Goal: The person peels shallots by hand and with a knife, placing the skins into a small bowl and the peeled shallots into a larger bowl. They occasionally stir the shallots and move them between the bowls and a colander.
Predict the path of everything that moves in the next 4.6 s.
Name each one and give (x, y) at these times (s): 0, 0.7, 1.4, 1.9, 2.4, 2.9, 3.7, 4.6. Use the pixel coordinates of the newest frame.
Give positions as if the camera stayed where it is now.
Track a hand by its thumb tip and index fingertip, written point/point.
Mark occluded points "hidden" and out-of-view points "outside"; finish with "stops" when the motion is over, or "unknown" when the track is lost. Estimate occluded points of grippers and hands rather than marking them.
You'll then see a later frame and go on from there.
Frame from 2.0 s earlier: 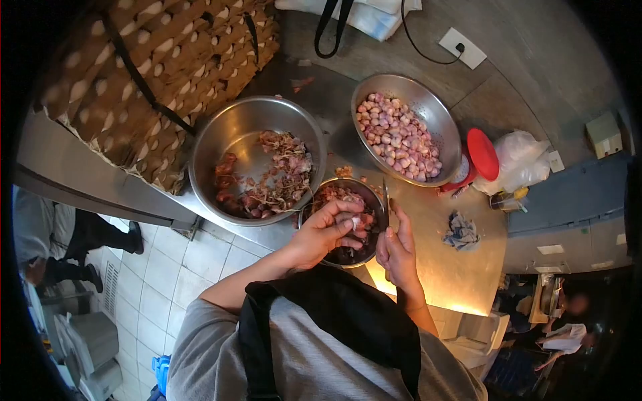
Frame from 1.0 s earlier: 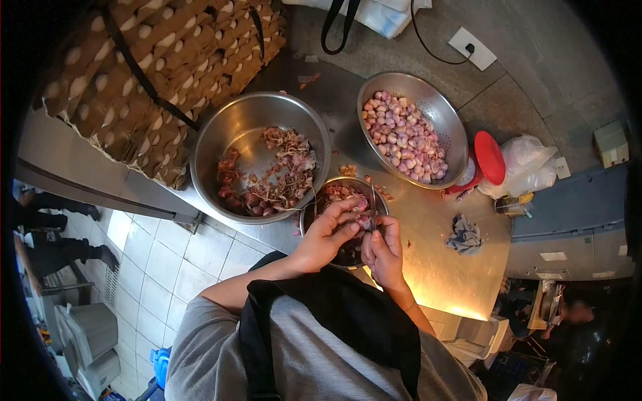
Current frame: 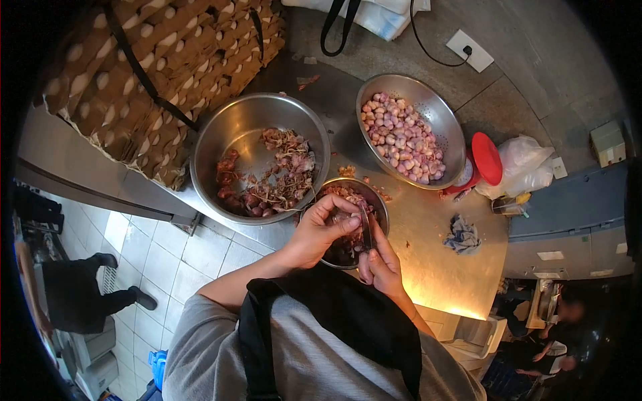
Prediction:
small paring knife: (366, 229) (361, 220) (375, 211) (375, 207) (380, 208) (381, 208) (364, 215) (367, 210)
shallot: (356, 217) (355, 217) (365, 224) (354, 213) (348, 204) (347, 236) (347, 221) (358, 216)
left hand: (355, 220)/(353, 212) (355, 226)/(341, 207) (350, 213)/(350, 199) (353, 219)/(360, 204) (343, 207)/(352, 195) (347, 214)/(360, 206) (357, 229)/(340, 183) (357, 223)/(350, 190)
right hand: (372, 250)/(371, 218) (367, 247)/(370, 220) (378, 236)/(374, 212) (379, 236)/(377, 211) (382, 230)/(380, 208) (383, 232)/(382, 209) (374, 238)/(367, 213) (379, 232)/(372, 212)

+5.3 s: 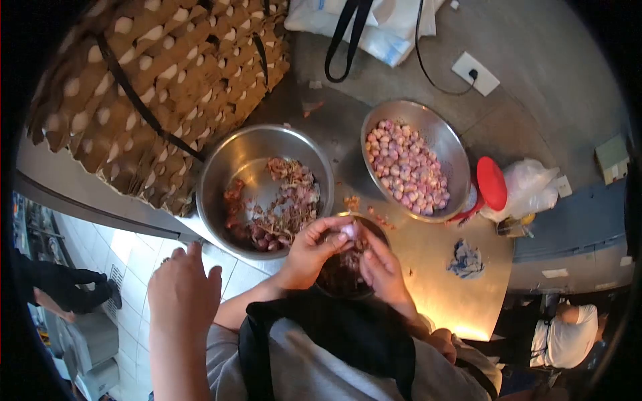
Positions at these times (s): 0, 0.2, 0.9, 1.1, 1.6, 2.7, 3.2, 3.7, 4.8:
small paring knife: (361, 237) (357, 229) (366, 231) (360, 231) (351, 221) (347, 222) (346, 223) (345, 225) (347, 229)
shallot: (348, 232) (347, 225) (348, 232) (352, 232) (341, 227) (337, 225) hidden hidden hidden
left hand: (342, 236)/(347, 221) (345, 232)/(348, 218) (344, 239)/(342, 218) (352, 239)/(344, 214) (339, 234)/(332, 209) (335, 231)/(331, 217) (405, 225)/(413, 189) (236, 178)/(235, 177) (337, 229)/(334, 216)
right hand: (366, 255)/(359, 232) (363, 249)/(361, 225) (373, 251)/(368, 227) (368, 255)/(366, 230) (361, 243)/(354, 220) (357, 243)/(351, 221) (362, 232)/(357, 213) (355, 245)/(352, 226) (355, 253)/(352, 226)

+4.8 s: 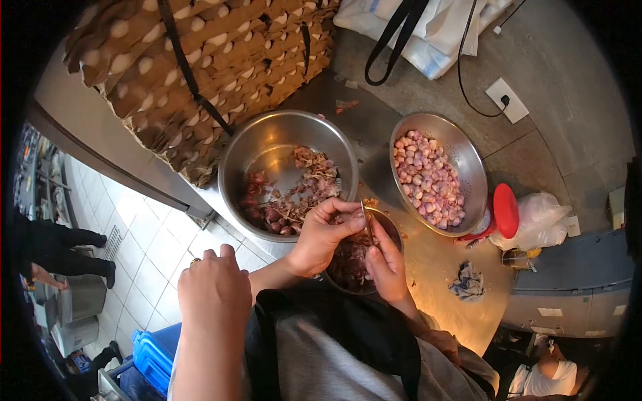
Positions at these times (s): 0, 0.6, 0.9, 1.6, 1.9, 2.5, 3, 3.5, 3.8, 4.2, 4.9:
small paring knife: (367, 225) (384, 217) (384, 209) (386, 221) (372, 223) (382, 206) (378, 197) (383, 203) (399, 215) (395, 224) (384, 198)
shallot: (360, 217) (372, 233) (376, 223) (369, 220) (368, 226) (374, 215) (370, 206) (368, 216) (380, 223) (377, 217) (366, 197)
left hand: (359, 221)/(358, 209) (371, 240)/(372, 227) (372, 226)/(377, 215) (361, 217)/(366, 206) (366, 222)/(366, 210) (375, 224)/(375, 202) (369, 214)/(366, 200) (368, 225)/(368, 207) (375, 223)/(380, 209) (376, 221)/(382, 210) (370, 203)/(376, 191)
right hand: (371, 249)/(372, 222) (388, 238)/(384, 230) (388, 229)/(387, 223) (393, 243)/(388, 219) (377, 249)/(380, 224) (384, 229)/(383, 216) (378, 220)/(381, 207) (392, 221)/(382, 217) (409, 229)/(398, 223) (401, 242)/(393, 220) (380, 221)/(383, 203)

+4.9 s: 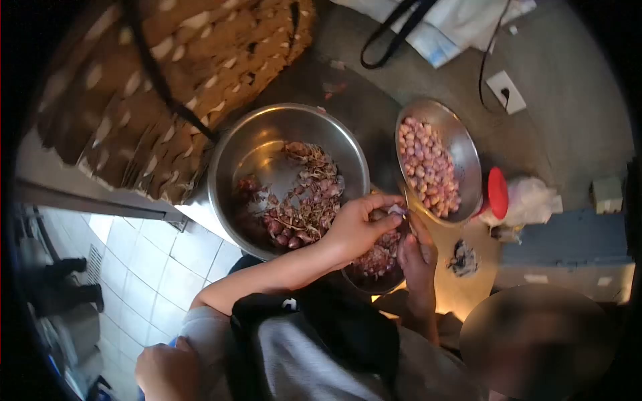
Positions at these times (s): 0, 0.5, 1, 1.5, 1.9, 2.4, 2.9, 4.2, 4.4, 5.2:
small paring knife: (408, 209) (433, 236) (417, 235) (436, 236) (421, 246) (409, 232) (420, 231) (416, 225) (417, 237) (426, 235)
shallot: (395, 212) (420, 234) (413, 246) (421, 247) (410, 235) (412, 233) (416, 245) (411, 236) (411, 244) (419, 263)
left hand: (402, 220)/(404, 204) (424, 240)/(418, 217) (411, 254)/(410, 239) (424, 249)/(421, 231) (409, 241)/(409, 225) (411, 233)/(411, 220) (414, 244)/(415, 234) (412, 230)/(405, 214) (413, 238)/(405, 222) (422, 260)/(420, 237)
right hand: (408, 234)/(406, 212) (438, 258)/(432, 232) (422, 258)/(418, 239) (441, 256)/(439, 234) (423, 261)/(418, 234) (418, 250)/(412, 229) (425, 248)/(420, 229) (422, 251)/(414, 228) (426, 261)/(415, 239) (431, 258)/(424, 236)

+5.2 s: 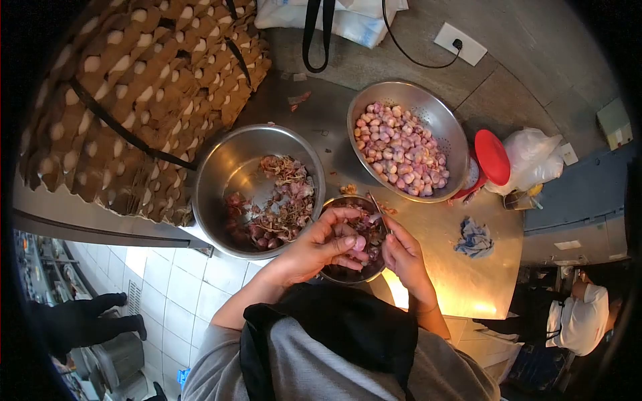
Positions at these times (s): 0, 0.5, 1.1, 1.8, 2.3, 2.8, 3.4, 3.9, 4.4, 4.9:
small paring knife: (380, 215) (376, 232) (379, 228) (377, 229) (379, 234) (377, 232) (361, 241) (355, 232) (376, 230) (363, 249)
shallot: hidden hidden hidden hidden hidden (258, 193) (347, 228) (361, 249) (357, 236) (353, 237)
left hand: (354, 237)/(360, 216) (396, 140)/(399, 119) (288, 202)/(292, 195) (275, 198)/(267, 183) (256, 181)/(244, 171) (267, 210)/(269, 194) (345, 234)/(346, 217) (358, 256)/(355, 242) (350, 239)/(354, 225) (349, 238)/(354, 223)
right hand: (388, 237)/(380, 216) (382, 251)/(377, 231) (386, 248)/(381, 231) (385, 251)/(381, 235) (384, 256)/(381, 239) (383, 253)/(379, 236) (371, 270)/(371, 244) (366, 260)/(367, 240) (384, 254)/(381, 227) (372, 271)/(375, 242)

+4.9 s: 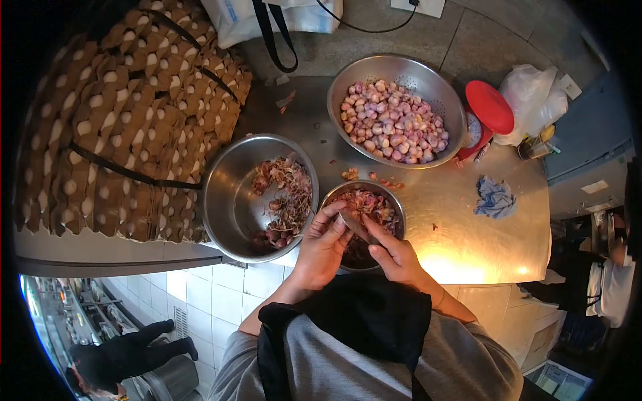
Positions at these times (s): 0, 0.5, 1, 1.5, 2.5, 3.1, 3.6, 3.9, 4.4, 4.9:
small paring knife: (357, 228) (355, 231) (362, 210) (370, 208) (369, 224) (369, 214) (371, 218) (363, 217) (362, 218) (368, 214)
shallot: (344, 218) (342, 221) (361, 224) (361, 224) (357, 223) stops
left hand: (339, 219)/(342, 203) (345, 225)/(348, 210) (361, 231)/(356, 217) (359, 226)/(354, 209) (356, 229)/(343, 210) (356, 233)/(343, 213) (351, 224)/(346, 210) (351, 226)/(345, 214) (352, 224)/(350, 214) (348, 220)/(348, 210)
right hand: (371, 248)/(368, 219) (368, 251)/(369, 218) (372, 233)/(369, 219) (383, 227)/(375, 225) (382, 242)/(371, 217) (386, 235)/(372, 219) (383, 239)/(374, 216) (376, 240)/(370, 217) stops

